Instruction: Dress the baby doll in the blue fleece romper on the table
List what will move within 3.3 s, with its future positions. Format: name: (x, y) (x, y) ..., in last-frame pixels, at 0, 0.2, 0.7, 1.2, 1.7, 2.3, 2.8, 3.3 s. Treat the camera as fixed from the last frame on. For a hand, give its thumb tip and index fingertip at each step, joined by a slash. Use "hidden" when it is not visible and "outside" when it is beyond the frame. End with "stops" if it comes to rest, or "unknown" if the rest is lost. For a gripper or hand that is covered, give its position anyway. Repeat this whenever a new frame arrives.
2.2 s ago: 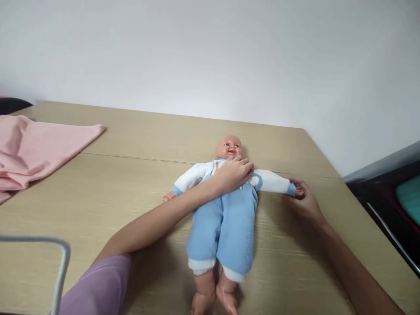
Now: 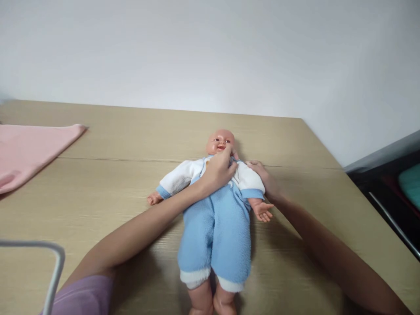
baby doll in white outfit: (218, 199) (217, 201) (217, 203) (217, 203) (217, 203) (217, 201) (215, 201) (205, 194)
blue fleece romper: (217, 226) (216, 227) (217, 227) (216, 226) (217, 226) (217, 224) (214, 225) (205, 217)
left hand: (231, 163)/(236, 159) (230, 164)/(237, 160) (257, 190)/(251, 180) (254, 190)/(253, 187) (250, 178)/(249, 176) (255, 183)/(258, 168) (246, 163)/(243, 149) (203, 140)/(207, 132)
right hand: (247, 168)/(246, 163) (253, 196)/(253, 168) (280, 183)/(278, 172) (252, 201)/(253, 200) (259, 195)/(259, 190) (279, 188)/(290, 173) (243, 202)/(240, 194) (229, 175)/(225, 177)

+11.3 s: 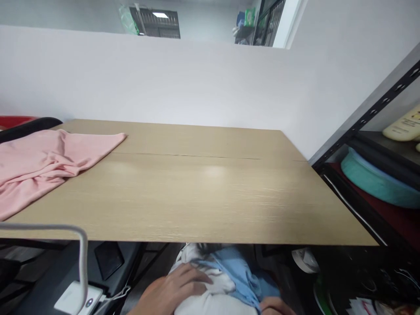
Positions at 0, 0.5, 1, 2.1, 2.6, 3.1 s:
baby doll in white outfit: (213, 293) (214, 292) (210, 295) (211, 284) (207, 284) (206, 284)
blue fleece romper: (241, 276) (235, 272) (245, 292) hidden (245, 284) hidden
left hand: outside/(208, 293) outside (193, 303)/(206, 285) (194, 266)/(188, 274) (204, 257)/(201, 255) (195, 257)/(196, 251)

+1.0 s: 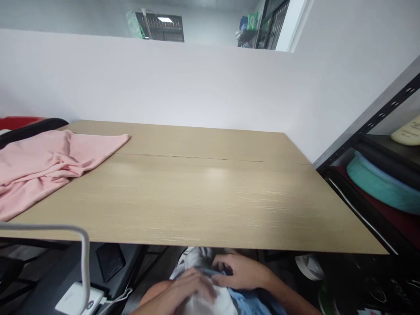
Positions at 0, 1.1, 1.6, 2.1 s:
baby doll in white outfit: (213, 302) (213, 290) (209, 289) (208, 289)
blue fleece romper: (249, 299) hidden (248, 290) hidden
left hand: (196, 310)/(210, 291) (196, 270)/(190, 278) (206, 261)/(203, 259) (198, 260)/(199, 254)

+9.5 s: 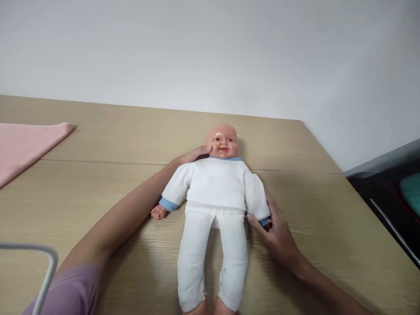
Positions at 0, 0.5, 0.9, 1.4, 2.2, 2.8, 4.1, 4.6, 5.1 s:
left hand: (212, 147)/(223, 152) (214, 160)/(219, 142) (215, 158)/(213, 130) (214, 159)/(214, 133) (215, 158)/(216, 135) (216, 156)/(216, 137) outside outside/(236, 312) outside

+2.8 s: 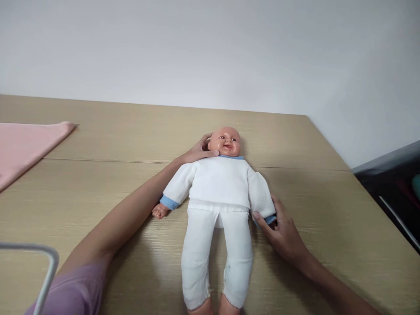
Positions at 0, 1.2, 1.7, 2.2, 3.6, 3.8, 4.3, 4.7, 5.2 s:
blue fleece romper: hidden hidden hidden outside outside outside (240, 231) (229, 237) (219, 254)
left hand: (219, 154)/(218, 134) outside outside/(240, 307) outside unknown

